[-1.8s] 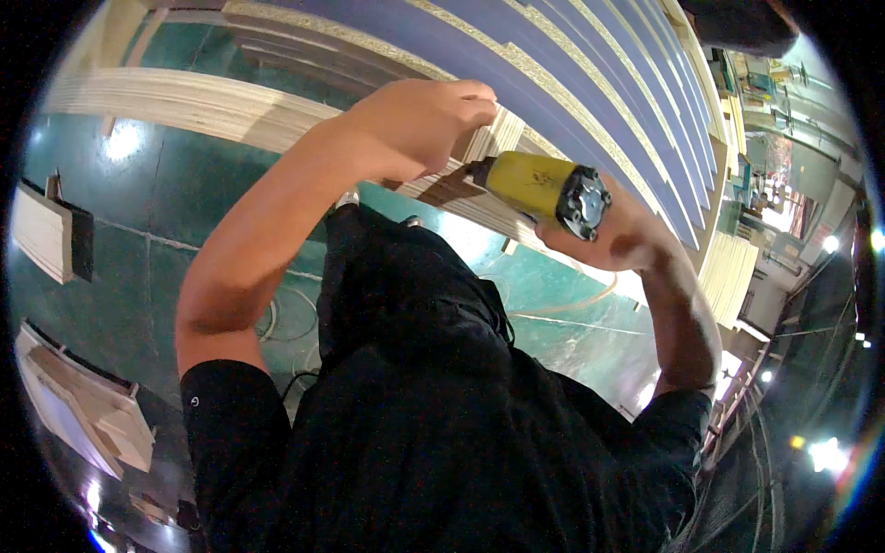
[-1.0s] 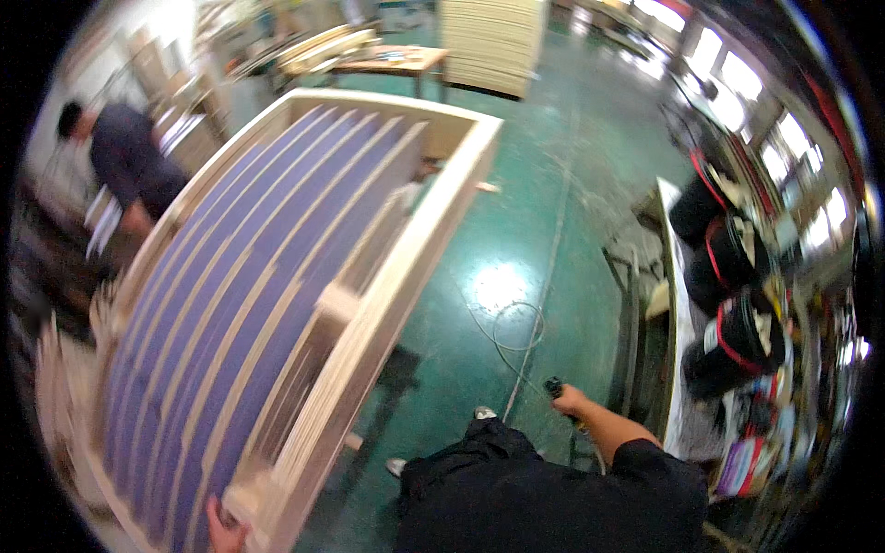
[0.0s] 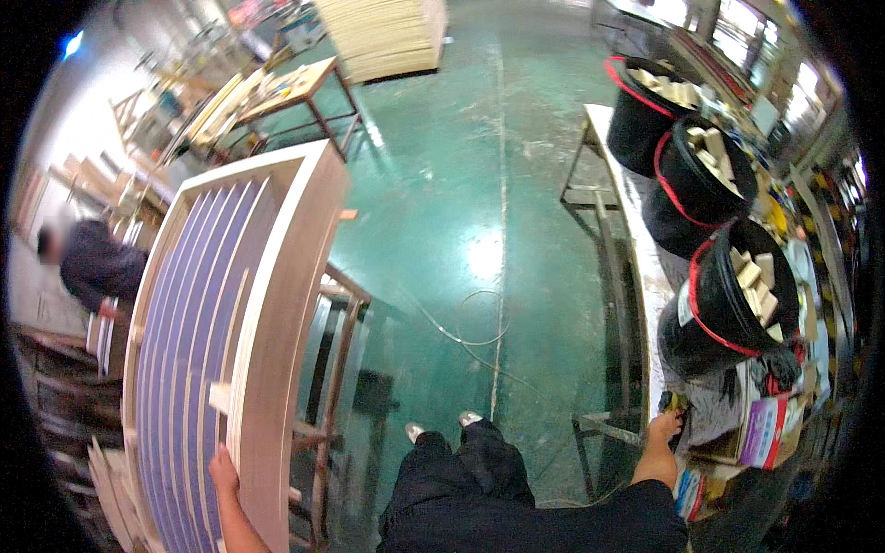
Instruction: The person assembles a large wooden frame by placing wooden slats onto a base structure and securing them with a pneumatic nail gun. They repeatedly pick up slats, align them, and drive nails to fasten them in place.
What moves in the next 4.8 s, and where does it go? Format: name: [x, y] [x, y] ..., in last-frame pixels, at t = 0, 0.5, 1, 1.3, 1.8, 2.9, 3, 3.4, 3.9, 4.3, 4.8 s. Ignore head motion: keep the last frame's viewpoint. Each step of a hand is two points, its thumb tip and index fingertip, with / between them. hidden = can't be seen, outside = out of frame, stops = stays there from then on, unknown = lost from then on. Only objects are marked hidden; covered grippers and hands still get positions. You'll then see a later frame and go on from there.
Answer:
left hand: [222, 445]/[231, 454] [235, 448]/[237, 458] [260, 455]/[236, 448] [263, 459]/[236, 446] [266, 464]/[242, 449] [262, 455]/[238, 443] [261, 453]/[237, 442] [262, 454]/[238, 443] [261, 453]/[237, 441] [260, 457]/[233, 446] [267, 456]/[239, 445]
right hand: [663, 415]/[681, 409] [597, 392]/[607, 381] [348, 394]/[334, 380] [273, 389]/[238, 371] [278, 387]/[255, 366] [269, 389]/[248, 364] [268, 387]/[246, 362] [267, 389]/[246, 364] [266, 390]/[246, 364] outside/[250, 547] outside

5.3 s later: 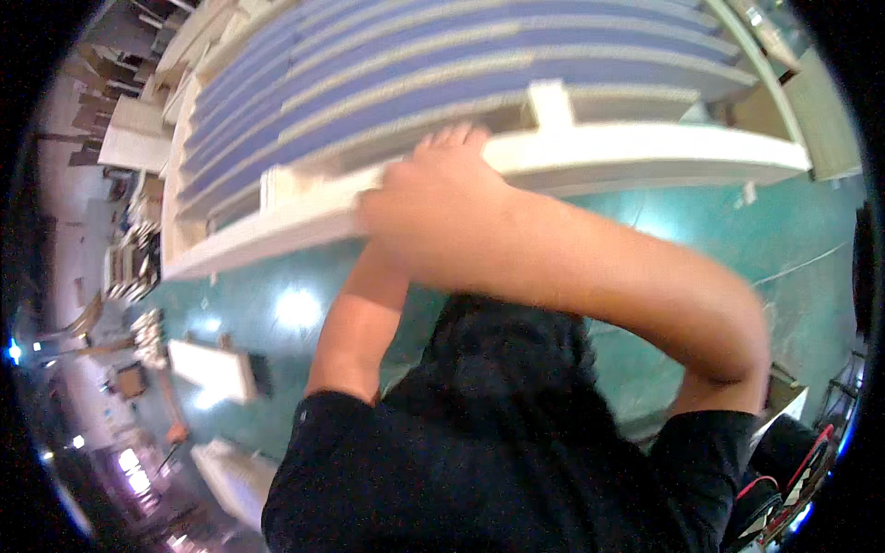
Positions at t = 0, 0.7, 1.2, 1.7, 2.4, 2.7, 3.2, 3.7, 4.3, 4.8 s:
left hand: [498, 184]/[489, 143] [487, 201]/[478, 163] [480, 209]/[474, 166] stops
right hand: [405, 245]/[407, 229] [590, 134]/[601, 142] stops

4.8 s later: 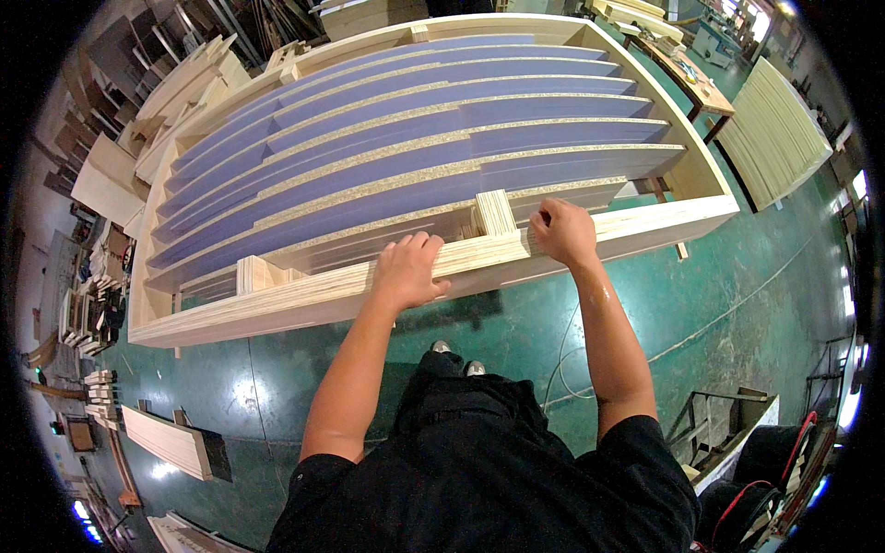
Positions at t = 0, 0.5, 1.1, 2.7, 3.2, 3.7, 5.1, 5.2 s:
left hand: [444, 283]/[437, 249] [459, 274]/[446, 230] [517, 373]/[551, 283] unknown
right hand: [536, 214]/[545, 219] [538, 212]/[541, 202] [564, 286]/[561, 252] unknown

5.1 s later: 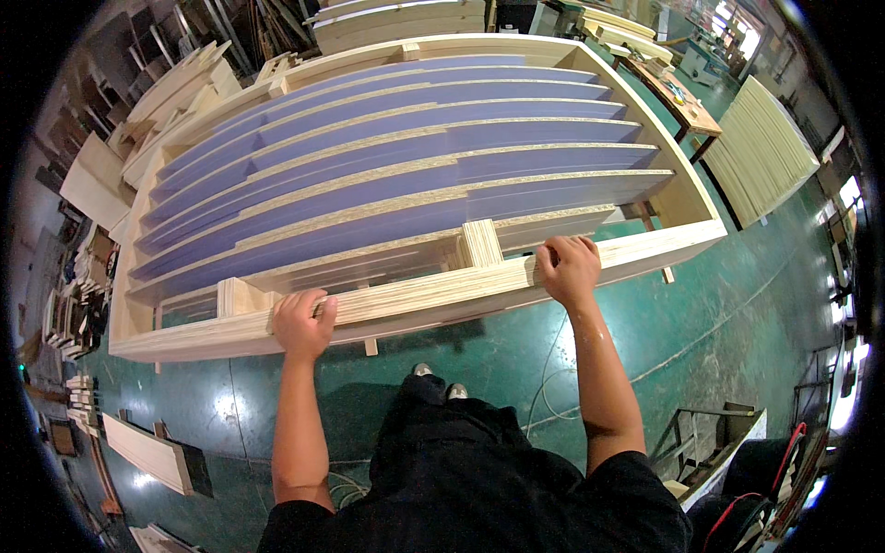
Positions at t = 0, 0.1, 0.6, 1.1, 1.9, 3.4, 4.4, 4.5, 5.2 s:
right hand: [543, 247]/[549, 250] [545, 247]/[549, 249] [545, 246]/[549, 248] [547, 245]/[550, 247] [548, 247]/[552, 251] [545, 257]/[550, 264] [553, 275]/[558, 277] [554, 274]/[559, 278] [558, 269]/[561, 261]

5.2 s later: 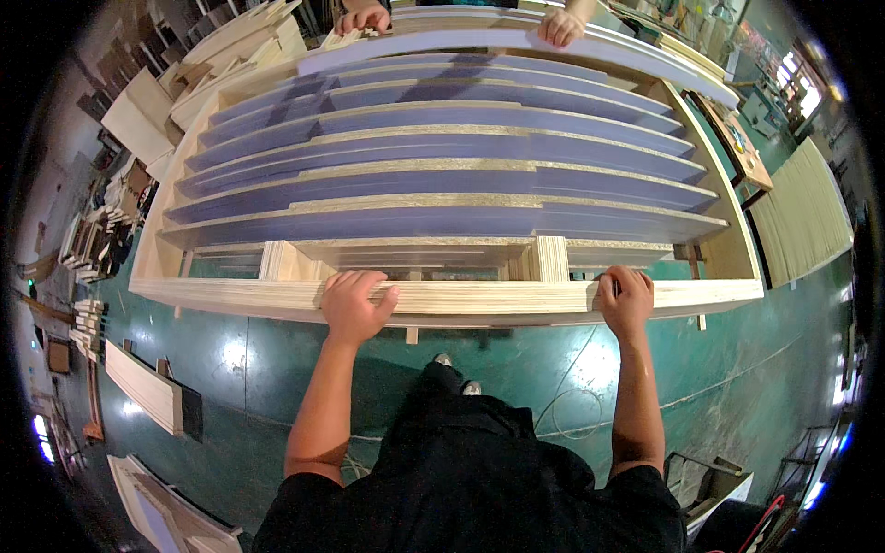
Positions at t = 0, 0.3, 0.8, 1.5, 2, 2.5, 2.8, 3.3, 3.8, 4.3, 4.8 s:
long purple-faced wooden slat: hidden [473, 99] [407, 165] [403, 250] [403, 247] [404, 246] [427, 242] [502, 239] [557, 226] [502, 234] [467, 245]
left hand: [394, 288]/[382, 278] [394, 169]/[382, 122] [357, 177]/[353, 156] [328, 257]/[326, 247] [327, 250]/[321, 243] [325, 252]/[321, 240] [318, 253]/[317, 241] [333, 252]/[329, 232] [386, 245]/[380, 225] [376, 251]/[363, 215] [393, 266]/[383, 227]
right hand: [608, 277]/[611, 269] [603, 159]/[611, 108] [596, 188]/[593, 162] [538, 254]/[537, 241] [529, 249]/[528, 237] [511, 252]/[511, 240] [504, 255]/[500, 242] [490, 255]/[488, 240] [462, 269]/[476, 229] [481, 266]/[490, 233] [496, 282]/[508, 241]

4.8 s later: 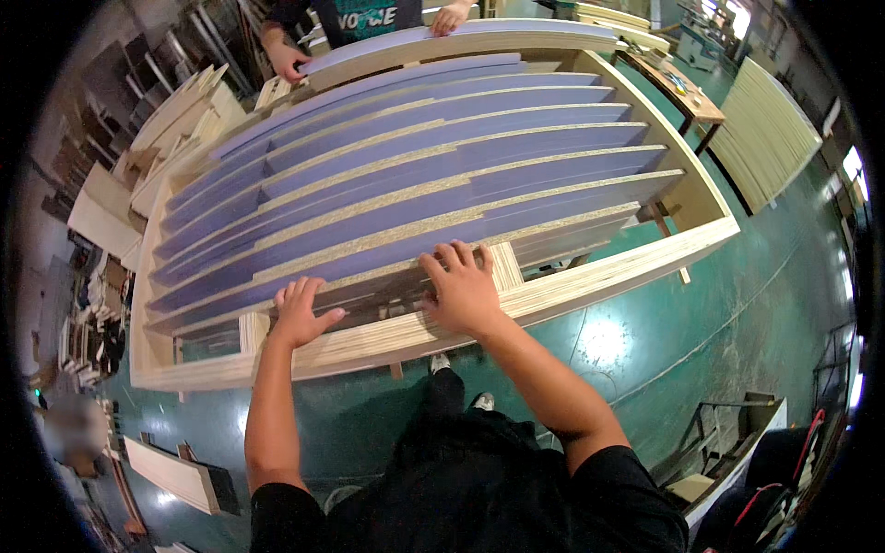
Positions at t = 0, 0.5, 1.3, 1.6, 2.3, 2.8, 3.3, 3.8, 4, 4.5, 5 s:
long purple-faced wooden slat: [404, 271] [397, 272] [419, 303] stops
long purple-faced wooden slat: hidden hidden [354, 151] [354, 151] [395, 215] [413, 221] [421, 216] [368, 268] [363, 265] stops
left hand: [340, 316]/[320, 284] [343, 313]/[324, 281] [325, 298]/[313, 273] [315, 247]/[303, 215] [333, 264]/[329, 242] [319, 265]/[317, 241] [320, 263]/[319, 242] [361, 268]/[354, 250] stops
right hand: [430, 297]/[427, 257] [433, 290]/[426, 253] [443, 263]/[430, 232] [468, 203]/[466, 165] [494, 219]/[492, 210] [488, 219]/[476, 206] [483, 220]/[475, 202] [526, 219]/[520, 198] [523, 227]/[527, 204] [512, 228]/[513, 204] [501, 232]/[501, 205]

